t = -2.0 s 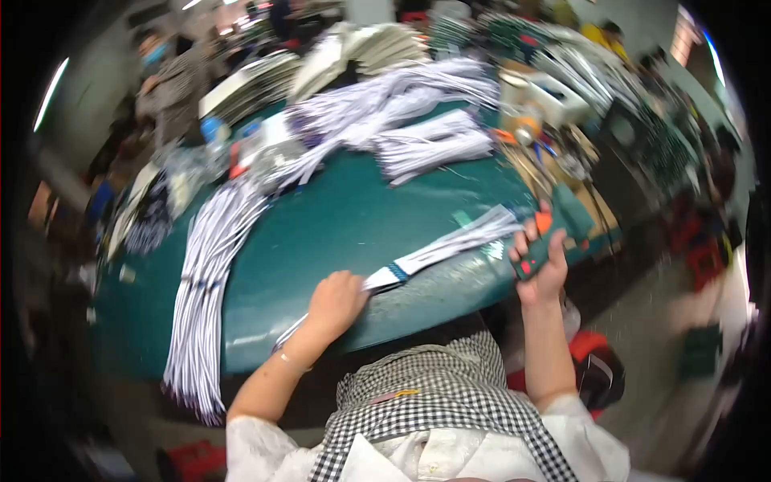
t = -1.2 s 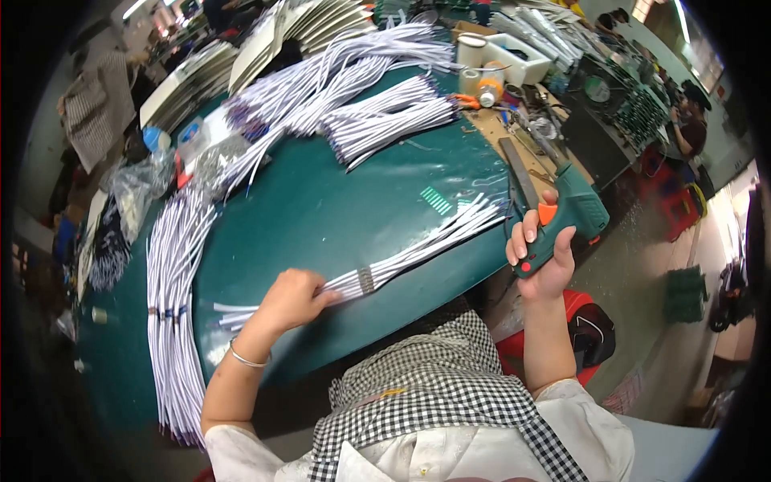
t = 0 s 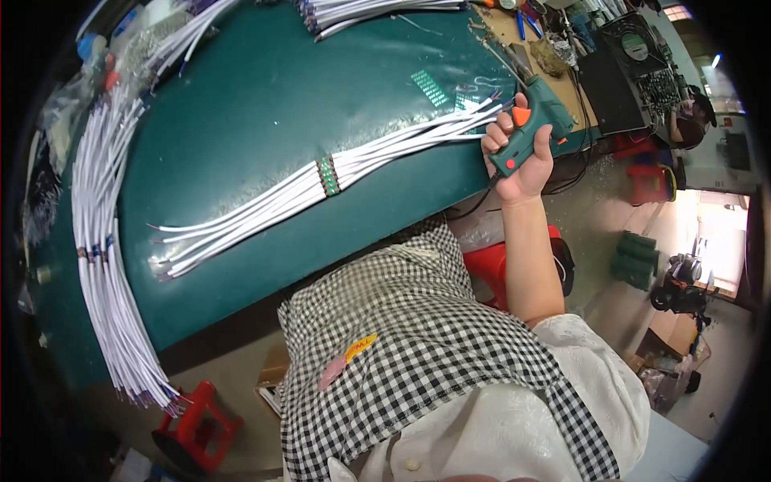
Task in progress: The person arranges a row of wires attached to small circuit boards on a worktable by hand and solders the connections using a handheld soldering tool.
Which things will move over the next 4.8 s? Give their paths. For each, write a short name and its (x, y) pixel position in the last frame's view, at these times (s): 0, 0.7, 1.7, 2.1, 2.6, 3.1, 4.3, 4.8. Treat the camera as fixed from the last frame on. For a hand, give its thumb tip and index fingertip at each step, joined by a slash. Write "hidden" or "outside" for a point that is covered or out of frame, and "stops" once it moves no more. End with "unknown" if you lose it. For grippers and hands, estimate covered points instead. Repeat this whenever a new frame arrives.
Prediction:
green soldering gun with orange trigger: (537, 120) (536, 114) (539, 119) (537, 118) (537, 113) (534, 112) (447, 41) (447, 40)
left hand: (321, 388)/(328, 361) (299, 480)/(305, 461) outside outside outside outside (382, 194)/(375, 190) (400, 215)/(389, 202)
right hand: (558, 130)/(520, 96) (558, 126)/(518, 93) (556, 125)/(520, 95) (554, 125)/(519, 95) (553, 122)/(519, 91) (546, 119)/(511, 84) (450, 54)/(407, 30) (462, 52)/(406, 28)

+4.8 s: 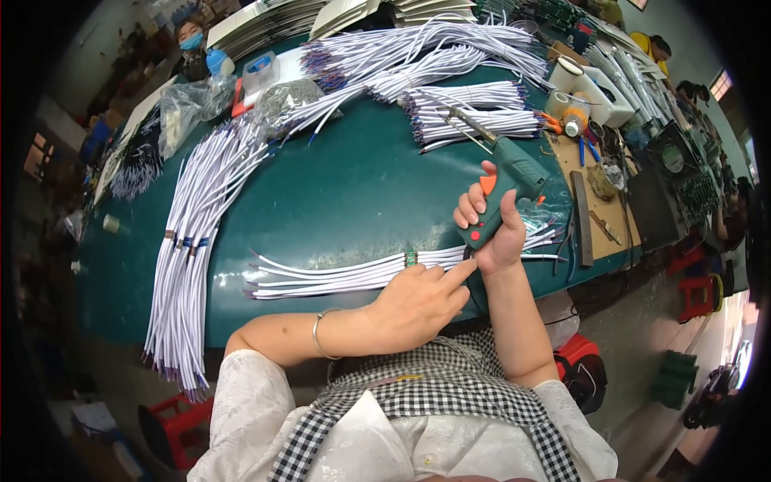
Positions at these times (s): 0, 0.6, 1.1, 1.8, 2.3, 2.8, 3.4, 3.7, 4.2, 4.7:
green soldering gun with orange trigger: (511, 176) (523, 181) (519, 176) (521, 179) (518, 197) (506, 260) (486, 265) (366, 175) (238, 74) (323, 94)
left hand: (453, 309)/(447, 297) (459, 355)/(457, 348) (462, 355)/(460, 348) (466, 353)/(464, 347) (490, 285)/(478, 259) (488, 344)/(484, 330) (442, 374)/(437, 353) (353, 362)/(349, 327) (286, 185)/(282, 164) (366, 187)/(356, 171)
right hand: (520, 188)/(484, 162) (537, 186)/(498, 162) (532, 187)/(497, 164) (534, 188)/(494, 168) (532, 212)/(488, 185) (498, 312)/(481, 266) (482, 339)/(491, 327) (503, 334)/(503, 336) unknown

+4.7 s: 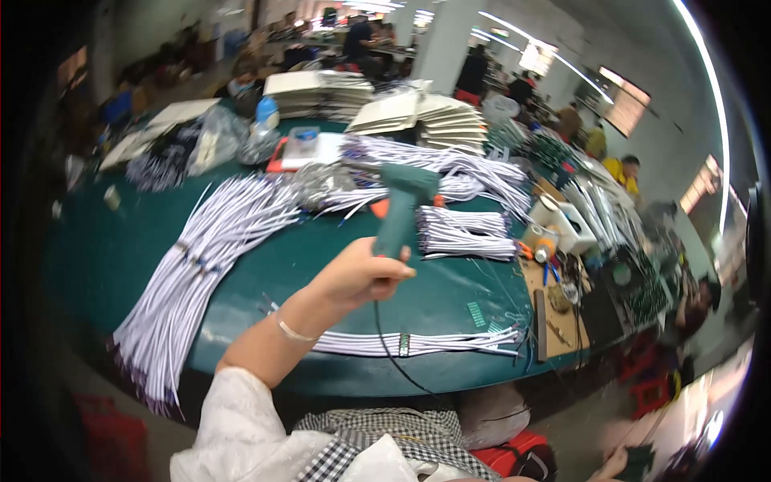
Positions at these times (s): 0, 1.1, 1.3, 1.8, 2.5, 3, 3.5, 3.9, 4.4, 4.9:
green soldering gun with orange trigger: (402, 199) (511, 307) (529, 299) (544, 312) (544, 321) (530, 347) (513, 360) (493, 347) (488, 337) (490, 383)
left hand: (414, 272)/(406, 259) (438, 382)/(444, 358) (420, 412)/(430, 390) (421, 414)/(422, 407) (411, 408)/(417, 393) (402, 354)/(393, 340) (398, 348)/(392, 338) (391, 346)/(392, 338) (380, 346)/(393, 340) (381, 353)/(398, 343)
right hand: (621, 442)/(616, 444) (524, 308)/(488, 288) (545, 306)/(510, 277) (554, 324)/(530, 280) (555, 335)/(526, 307) (532, 358)/(514, 342) (514, 381)/(494, 360) (491, 366)/(472, 343) (483, 356)/(470, 337) (478, 408)/(467, 391)

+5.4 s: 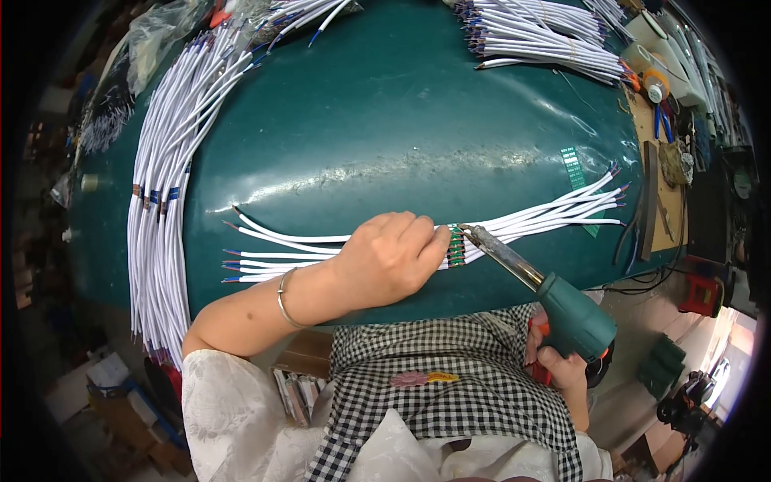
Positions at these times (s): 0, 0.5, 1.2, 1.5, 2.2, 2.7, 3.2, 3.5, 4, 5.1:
green soldering gun with orange trigger: (570, 313) (558, 321) (551, 330) (598, 318) (589, 321) (573, 312) (567, 310) (562, 308) (568, 293) (565, 294)
left hand: (425, 250)/(443, 229) (426, 252)/(444, 228) (427, 255)/(443, 230) (427, 256)/(444, 230) (424, 249)/(421, 236) (426, 226)/(435, 217) (424, 237)/(441, 227) (422, 240)/(444, 226) (423, 243)/(445, 226) (425, 243)/(439, 225)
right hand: (536, 357)/(536, 317) (537, 363)/(531, 340) (520, 368)/(535, 336) (582, 367)/(561, 304) (575, 369)/(558, 307) (560, 362)/(540, 302) (552, 360)/(537, 305) (545, 353)/(534, 322) (553, 341)/(544, 312) (561, 345)/(539, 300)

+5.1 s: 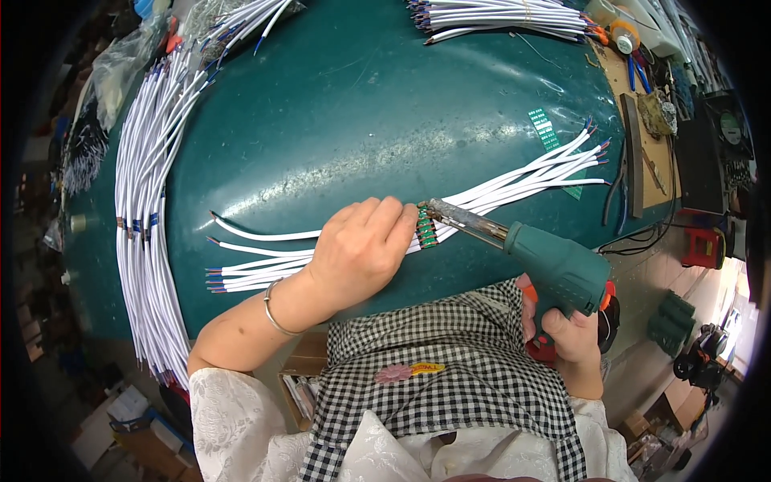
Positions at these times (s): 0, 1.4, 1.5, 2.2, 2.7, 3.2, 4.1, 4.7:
green soldering gun with orange trigger: (552, 264) (540, 267) (541, 267) (547, 260) (578, 257) (669, 234) (701, 192) (692, 164)
right hand: (552, 320)/(526, 274) (521, 331)/(528, 279) (521, 331)/(529, 279) (537, 322)/(536, 264) (574, 314)/(553, 252) (682, 267)/(643, 219) (708, 188)/(689, 177) (689, 164)/(679, 160)

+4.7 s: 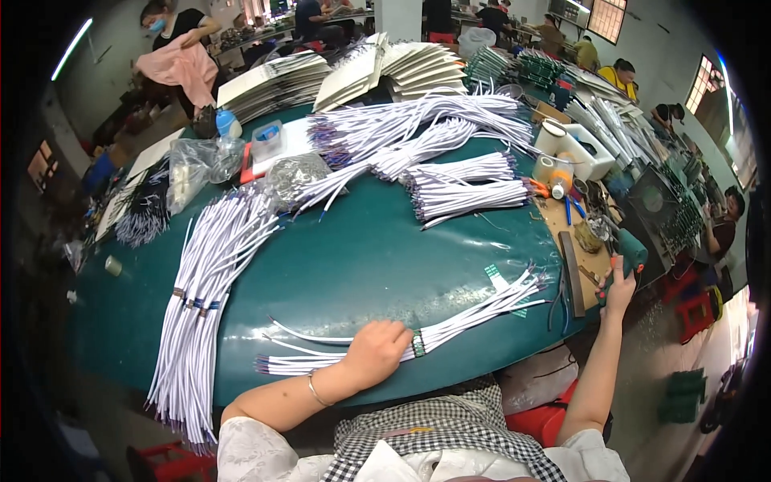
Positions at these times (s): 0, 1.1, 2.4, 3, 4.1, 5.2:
green soldering gun with orange trigger: (626, 253) (635, 269) (582, 283) (574, 291) (633, 258) (629, 301)
right hand: (622, 255)/(617, 257) (640, 268)/(622, 268) (598, 300)/(568, 284) (584, 305)/(562, 294) (628, 261)/(622, 268) (638, 321)/(624, 306)

